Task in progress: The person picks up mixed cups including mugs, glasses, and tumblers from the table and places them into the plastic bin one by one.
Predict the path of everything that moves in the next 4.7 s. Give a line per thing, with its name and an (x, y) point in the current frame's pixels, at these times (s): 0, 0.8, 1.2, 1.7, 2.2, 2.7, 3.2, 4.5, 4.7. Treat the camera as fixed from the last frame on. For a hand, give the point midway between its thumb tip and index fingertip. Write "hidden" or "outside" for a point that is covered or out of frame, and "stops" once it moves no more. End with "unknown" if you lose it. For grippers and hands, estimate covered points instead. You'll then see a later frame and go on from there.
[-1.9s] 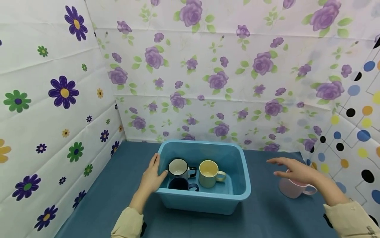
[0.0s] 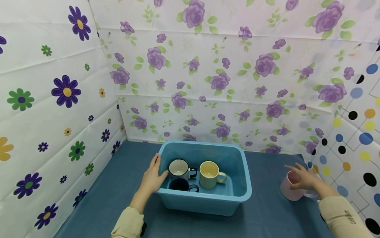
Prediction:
pink mug: (293, 186) (294, 186) (293, 186) (293, 186) (292, 187) (291, 188) (291, 189) (282, 187) (280, 187)
right hand: (282, 175) (287, 178) (288, 179) (287, 180) (287, 181) (287, 182) (285, 181) (276, 179) (275, 180)

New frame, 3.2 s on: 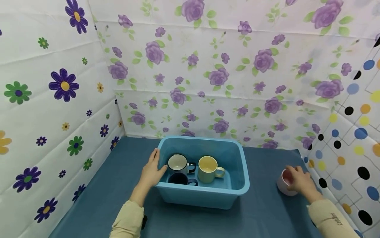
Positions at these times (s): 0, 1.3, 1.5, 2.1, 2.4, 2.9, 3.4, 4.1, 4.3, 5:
pink mug: (288, 182) (279, 181) (277, 181) (275, 181) (271, 179) (270, 179) (267, 172) (256, 162) (252, 161) (235, 160)
right hand: (282, 176) (273, 174) (272, 174) (268, 174) (265, 173) (263, 172) (259, 165) (248, 156) (243, 154) (228, 154)

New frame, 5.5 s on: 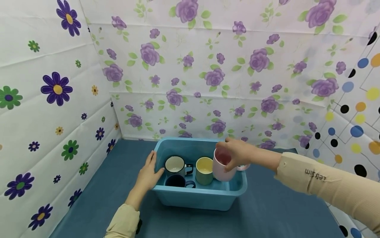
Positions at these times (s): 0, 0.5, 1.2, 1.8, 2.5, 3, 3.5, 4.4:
pink mug: (225, 165) (220, 167) (216, 175) (213, 178) (211, 180) (208, 182) (208, 183) (207, 185)
right hand: (217, 158) (212, 161) (208, 169) (205, 174) (204, 176) (201, 180) stops

